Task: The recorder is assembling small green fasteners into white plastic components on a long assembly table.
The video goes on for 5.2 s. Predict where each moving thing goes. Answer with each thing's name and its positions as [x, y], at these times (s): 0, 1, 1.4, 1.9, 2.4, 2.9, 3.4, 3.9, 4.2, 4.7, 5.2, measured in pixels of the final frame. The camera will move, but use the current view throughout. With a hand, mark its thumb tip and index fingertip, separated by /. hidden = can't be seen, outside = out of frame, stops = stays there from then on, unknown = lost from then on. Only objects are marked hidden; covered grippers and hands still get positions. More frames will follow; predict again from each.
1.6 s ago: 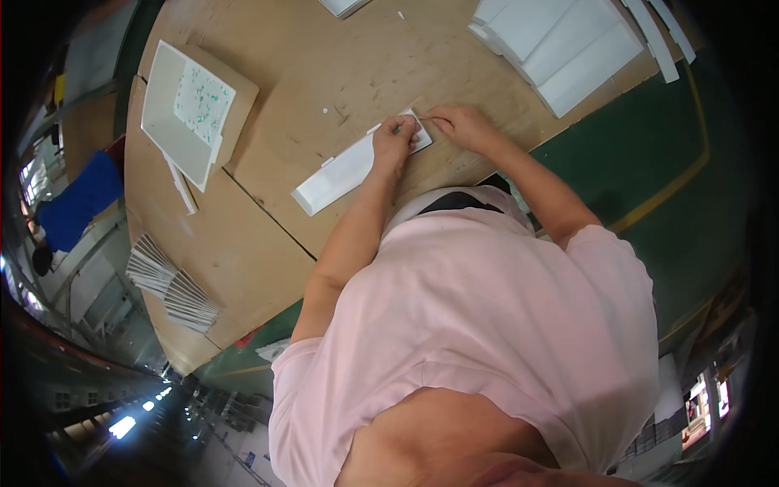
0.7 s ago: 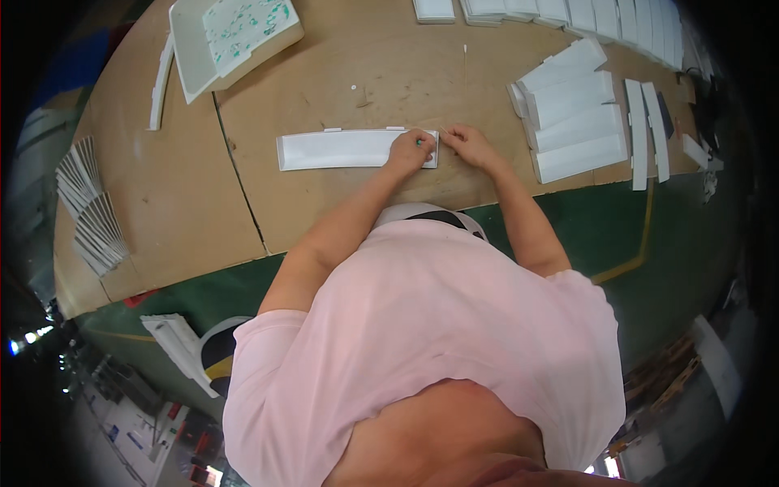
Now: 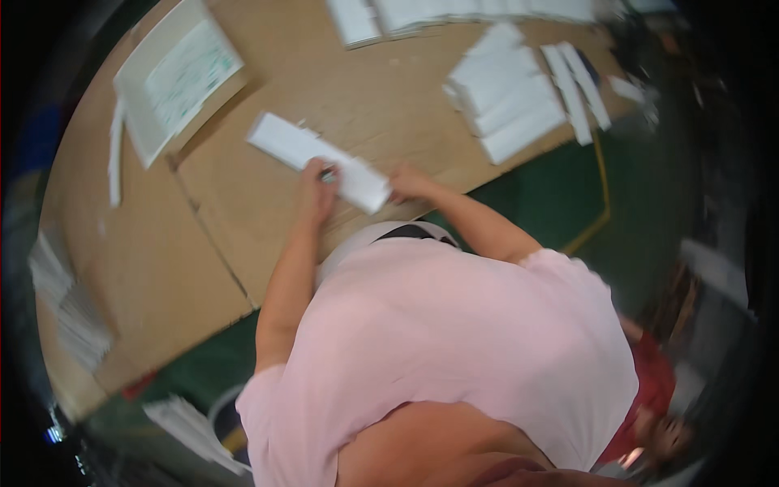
long white plastic panel: [319, 161] [290, 161] [284, 164] [282, 170] [277, 175] [293, 158] [262, 208] [184, 267] stops
long white plastic panel: [353, 19] [353, 19] [353, 19] [353, 19] [353, 19] [353, 19] [353, 19] [353, 19] outside outside [350, 178]
handful of small green fasteners: [327, 175] [333, 149] [335, 139] [335, 144] [332, 148] [323, 198] [315, 253] [300, 228] [310, 213] [298, 207] hidden
left hand: [319, 160]/[320, 164] [339, 140]/[340, 140] [349, 135]/[350, 139] [349, 137]/[350, 140] [349, 142]/[346, 144] [334, 138]/[336, 141] [312, 241]/[311, 234] [296, 212]/[297, 210] [304, 197]/[305, 195] [294, 189]/[296, 190] [297, 180]/[300, 186]
right hand: [382, 189]/[383, 195] [445, 115]/[438, 119] [368, 134]/[367, 134] [371, 136]/[367, 134] [369, 134]/[360, 132] [380, 111]/[383, 110] [311, 179]/[315, 170] [336, 62]/[339, 63] [342, 14]/[348, 13] [331, 23]/[336, 23] [342, 197]/[344, 195]

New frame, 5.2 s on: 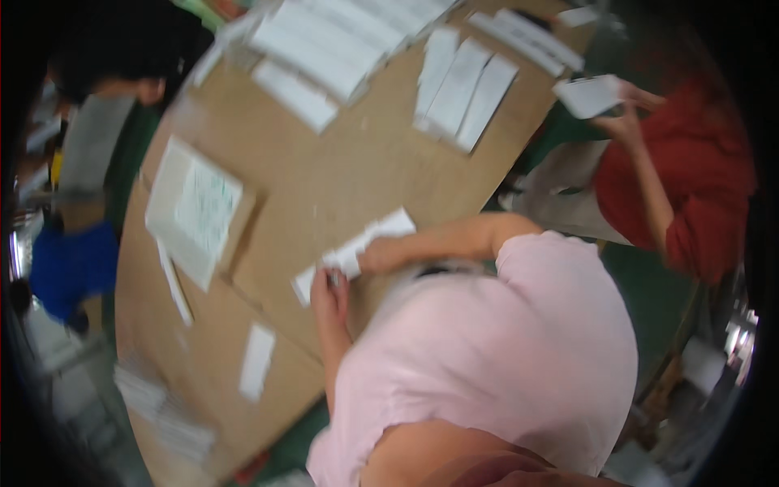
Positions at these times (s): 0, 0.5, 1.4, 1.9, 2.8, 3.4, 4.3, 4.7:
long white plastic panel: [353, 254] [347, 262] [345, 261] [341, 275] [341, 277] [339, 270] [308, 269] [315, 294]
handful of small green fasteners: hidden hidden hidden [361, 246] [364, 243] [349, 254] [326, 270] [336, 262]
left hand: [319, 268]/[324, 272] [353, 240]/[356, 242] [369, 228]/[373, 233] [370, 234]/[371, 234] [373, 233]/[373, 234] [344, 257]/[345, 259] [314, 258]/[321, 258] [342, 250]/[344, 250]
right hand: [368, 267]/[370, 264] [397, 168]/[390, 161] [387, 211]/[387, 212] [386, 222]/[385, 221] [385, 228]/[384, 229] [386, 232]/[385, 229] [313, 206]/[314, 201] [359, 234]/[363, 232]

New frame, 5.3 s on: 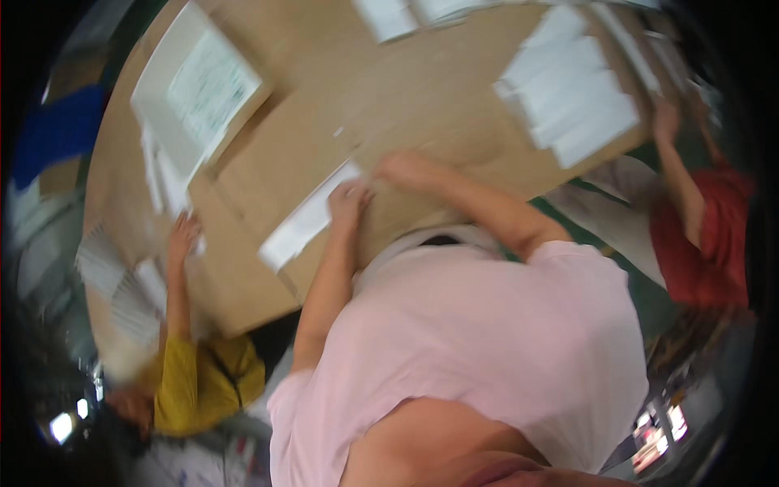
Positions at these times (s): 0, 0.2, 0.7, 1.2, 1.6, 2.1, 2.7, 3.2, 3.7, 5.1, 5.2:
long white plastic panel: [312, 215] [308, 216] [320, 209] [265, 225] [213, 249] stops
long white plastic panel: [386, 17] [386, 17] [386, 17] [386, 17] [386, 17] [401, 111] [343, 204] [352, 189] [343, 191] [328, 192] [332, 189]
handful of small green fasteners: hidden hidden hidden [339, 254] [339, 237] [340, 222] [355, 182] [366, 154] [374, 162] [371, 170] [377, 170]
left hand: [363, 184]/[364, 185] [365, 185]/[365, 186] [359, 190]/[360, 192] [332, 241]/[335, 242] [335, 225]/[337, 222] [338, 204]/[340, 203] [373, 156]/[374, 156] [381, 146]/[383, 146] [391, 154]/[389, 155] [385, 164]/[386, 164] [392, 163]/[392, 163]
right hand: [388, 179]/[381, 176] [377, 190]/[372, 187] [372, 170]/[376, 166] [317, 217]/[325, 212] [372, 47]/[379, 41] [430, 156]/[430, 153] [418, 151]/[415, 143] [401, 146]/[398, 143] [403, 152]/[403, 150] [410, 136]/[411, 132] [417, 150]/[416, 146]

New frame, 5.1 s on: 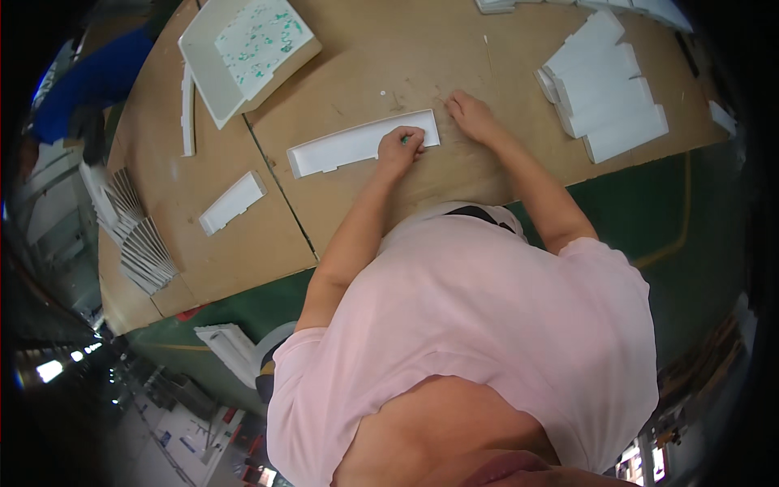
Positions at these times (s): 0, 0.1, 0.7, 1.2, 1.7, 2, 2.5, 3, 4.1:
long white plastic panel: [362, 142] [363, 141] [365, 140] [354, 143] [316, 199] [243, 218] stops
long white plastic panel: [494, 5] [494, 5] [494, 5] [494, 5] [494, 5] [494, 5] outside [436, 71] [389, 148]
handful of small green fasteners: [404, 139] [410, 139] [413, 141] [423, 137] [401, 155] [387, 167] [365, 187] [366, 187] [443, 131]
left hand: [419, 134]/[420, 135] [426, 134]/[426, 135] [431, 138]/[430, 136] [438, 138]/[436, 137] [374, 193]/[378, 190] [364, 202]/[366, 202] [360, 175]/[363, 176] [360, 172]/[367, 173] [458, 127]/[457, 130]
right hand: [447, 111]/[448, 108] [453, 125]/[451, 122] [449, 141]/[447, 138] [452, 125]/[458, 125] [389, 140]/[395, 132] [331, 169]/[334, 167] outside [464, 88]/[462, 82] [477, 129]/[473, 127]

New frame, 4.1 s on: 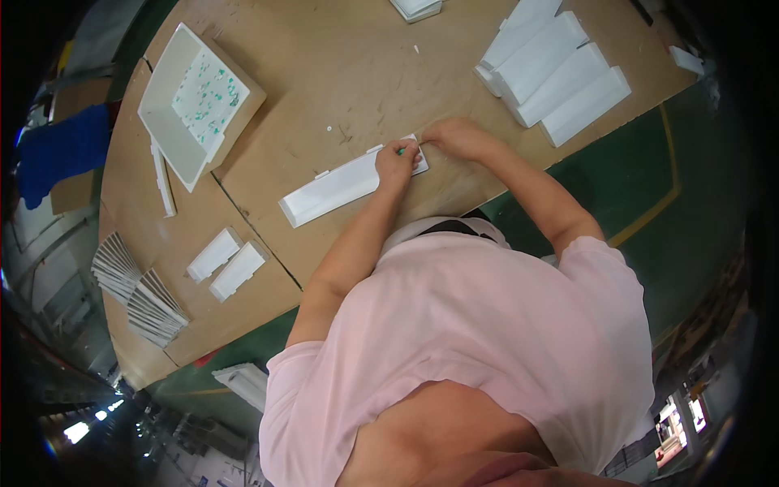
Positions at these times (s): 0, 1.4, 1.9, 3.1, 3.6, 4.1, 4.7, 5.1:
long white plastic panel: [352, 181] [326, 166] [325, 164] [326, 167] [324, 161] [295, 270] [242, 274] [242, 274]
long white plastic panel: [416, 7] [416, 7] [416, 7] [416, 7] [416, 7] [416, 7] [416, 7] outside
handful of small green fasteners: [400, 151] hidden [383, 168] [384, 167] [388, 155] [349, 275] [355, 297] [347, 216]
left hand: [413, 143]/[414, 147] [353, 156]/[356, 154] [396, 165]/[396, 166] [399, 165]/[398, 165] [398, 157]/[399, 159] [338, 264]/[342, 265] [349, 286]/[349, 283] [335, 206]/[342, 208]
right hand: [431, 142]/[428, 141] [398, 101]/[399, 99] [426, 162]/[422, 160] [411, 164]/[408, 164] [410, 137]/[416, 131] [344, 207]/[349, 200] [264, 230]/[269, 226] outside

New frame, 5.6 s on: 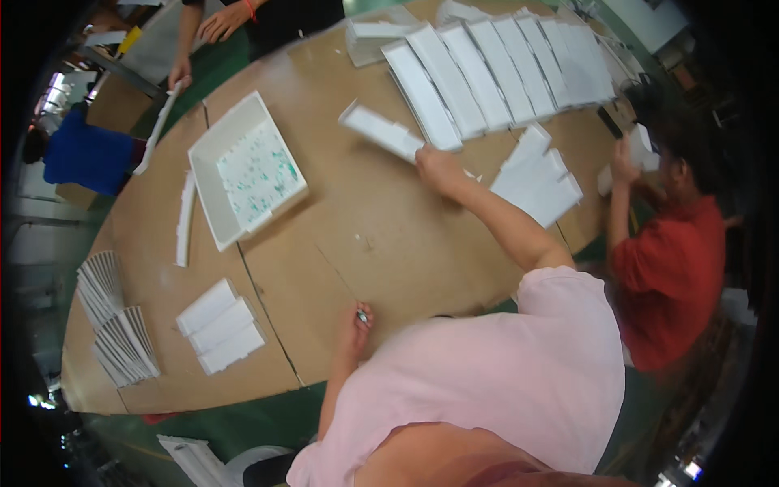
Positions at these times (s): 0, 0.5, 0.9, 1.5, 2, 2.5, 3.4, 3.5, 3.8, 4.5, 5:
long white plastic panel: [408, 146] [367, 301] [368, 298] [364, 299] [362, 300] [371, 261] [351, 236] [351, 236] [351, 237] [336, 245] [332, 225]
handful of small green fasteners: [363, 317] [357, 299] [403, 280] hidden hidden hidden [384, 244] [385, 245] [388, 248] hidden hidden
thin stick tool: hidden hidden [426, 275] hidden hidden hidden [408, 242] [407, 242] [410, 246] hidden hidden
left hand: [352, 303]/[359, 308] [355, 282]/[360, 285] [417, 277]/[417, 279] [412, 276]/[409, 278] [380, 283]/[378, 282] [360, 276]/[362, 272] [394, 241]/[392, 241] [396, 242]/[394, 242] [401, 245]/[400, 244] [410, 245]/[408, 243] [345, 297]/[351, 298]
right hand: [422, 164]/[423, 162] [392, 293]/[392, 289] [434, 275]/[433, 273] [419, 280]/[413, 280] [417, 272]/[417, 273] [416, 278]/[419, 273] [417, 242]/[416, 242] [416, 243]/[415, 242] [420, 249]/[416, 248] [424, 227]/[431, 234] [402, 221]/[405, 219]

